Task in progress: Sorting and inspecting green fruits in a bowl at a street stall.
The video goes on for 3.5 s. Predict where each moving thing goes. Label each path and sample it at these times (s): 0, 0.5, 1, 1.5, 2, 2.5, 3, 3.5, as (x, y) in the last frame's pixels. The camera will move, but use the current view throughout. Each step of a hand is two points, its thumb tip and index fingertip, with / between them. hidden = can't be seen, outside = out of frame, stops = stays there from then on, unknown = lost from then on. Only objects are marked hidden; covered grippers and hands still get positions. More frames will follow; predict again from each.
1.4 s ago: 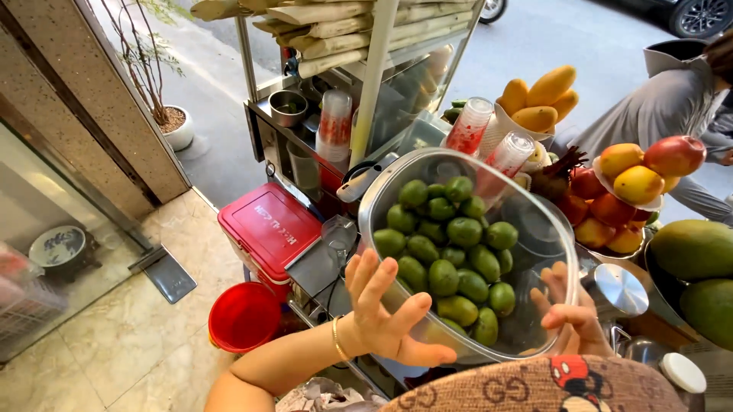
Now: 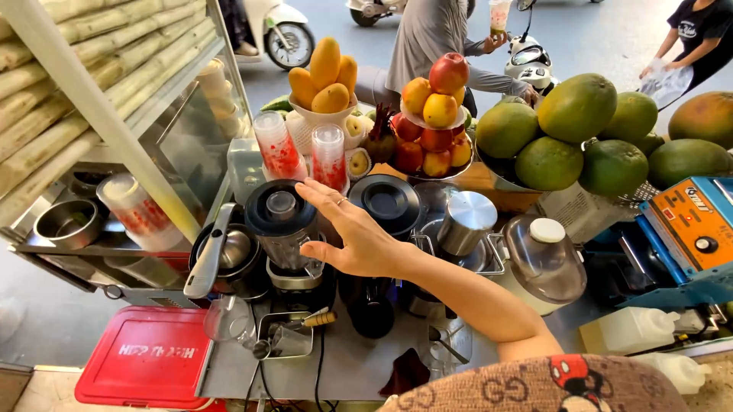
right hand: (305, 252)/(301, 185) (341, 204)/(350, 165) (356, 205)/(362, 173) (358, 203)/(364, 171) (355, 208)/(361, 182) (385, 198)/(388, 182) (387, 326)/(390, 314) (373, 388)/(375, 378)

